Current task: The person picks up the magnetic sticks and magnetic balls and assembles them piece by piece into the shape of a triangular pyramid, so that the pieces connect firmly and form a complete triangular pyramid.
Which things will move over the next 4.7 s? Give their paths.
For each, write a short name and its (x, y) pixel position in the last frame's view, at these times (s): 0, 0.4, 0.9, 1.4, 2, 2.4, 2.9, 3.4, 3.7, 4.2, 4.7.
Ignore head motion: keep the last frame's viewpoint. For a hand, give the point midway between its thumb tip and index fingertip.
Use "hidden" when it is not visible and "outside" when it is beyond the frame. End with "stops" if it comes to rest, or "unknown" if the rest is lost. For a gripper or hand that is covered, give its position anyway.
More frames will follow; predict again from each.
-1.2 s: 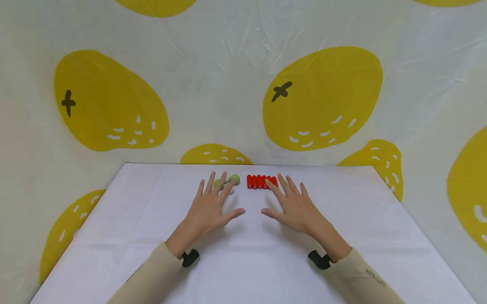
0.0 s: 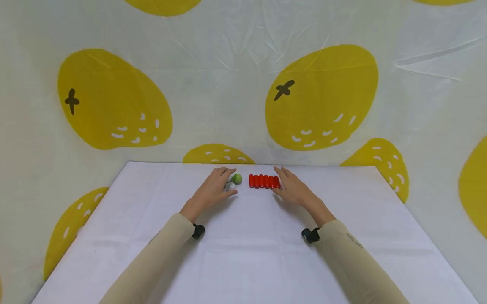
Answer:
white magnetic ball: (231, 187) (231, 187) (234, 187) (234, 186) (234, 193) (229, 202) (223, 212) (225, 221) (223, 222) (224, 227) (223, 228)
red magnetic stick: (276, 182) (276, 182) (276, 181) (279, 182) (282, 188) (280, 196) (272, 210) (264, 218) (260, 222) (251, 224) (243, 226)
left hand: (241, 182) (240, 187) (240, 188) (242, 188) (241, 195) (236, 203) (231, 213) (231, 220) (228, 224) (230, 229) (229, 229)
right hand: (279, 179) (279, 178) (279, 181) (283, 184) (285, 189) (281, 198) (275, 213) (267, 221) (262, 226) (253, 227) (246, 230)

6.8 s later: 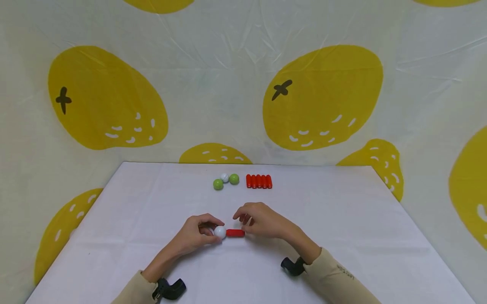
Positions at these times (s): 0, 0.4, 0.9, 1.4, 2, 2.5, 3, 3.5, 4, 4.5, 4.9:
green magnetic ball: (234, 179) (234, 179) (234, 179) (234, 179) (234, 179) (234, 181) (235, 183) (236, 184) (242, 191) (248, 206) (253, 219)
right hand: (242, 226) (245, 221) (251, 207) (247, 190) (238, 177) (236, 182) (237, 183) (239, 185) (245, 193) (250, 209) (255, 221)

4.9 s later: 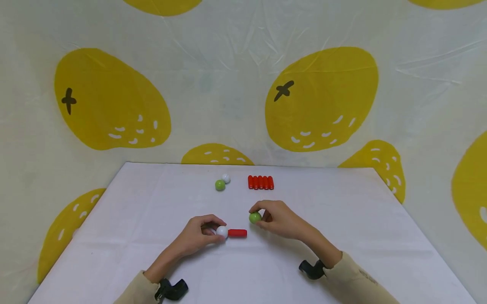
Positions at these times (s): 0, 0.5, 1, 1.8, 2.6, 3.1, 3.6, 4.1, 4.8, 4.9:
green magnetic ball: (255, 218) (255, 227) (252, 231) stops
right hand: (257, 221) (257, 230) (254, 233) (255, 235) (255, 235) (254, 234) (259, 222) (270, 194) (275, 178) (275, 179)

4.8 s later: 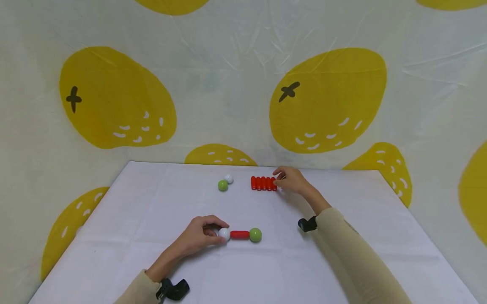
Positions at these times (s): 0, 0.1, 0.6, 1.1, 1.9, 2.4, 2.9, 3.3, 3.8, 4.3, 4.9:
red magnetic stick: (274, 184) (274, 184) (275, 185) (276, 184) (278, 186) (277, 192) (270, 199) (261, 208) (251, 215) (249, 218) (249, 220)
right hand: (279, 179) (279, 180) (278, 181) (279, 181) (281, 183) (280, 189) (273, 198) (264, 206) (253, 214) (249, 217) (250, 220)

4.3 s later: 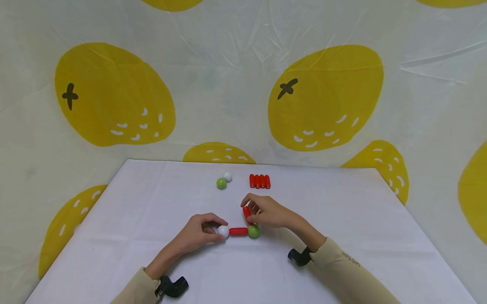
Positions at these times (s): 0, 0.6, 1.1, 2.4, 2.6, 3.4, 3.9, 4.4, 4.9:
right hand: (248, 214) (249, 217) (250, 217) (252, 214) (252, 209) (238, 175) (231, 175) stops

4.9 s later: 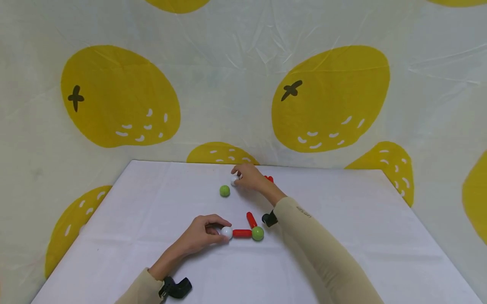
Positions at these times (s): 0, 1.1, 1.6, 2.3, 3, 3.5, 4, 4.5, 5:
white magnetic ball: (235, 181) (245, 198) (245, 206) stops
right hand: (237, 178) (245, 199) (246, 207) (246, 208) (246, 208) (246, 208) (246, 207) (262, 185) (276, 176)

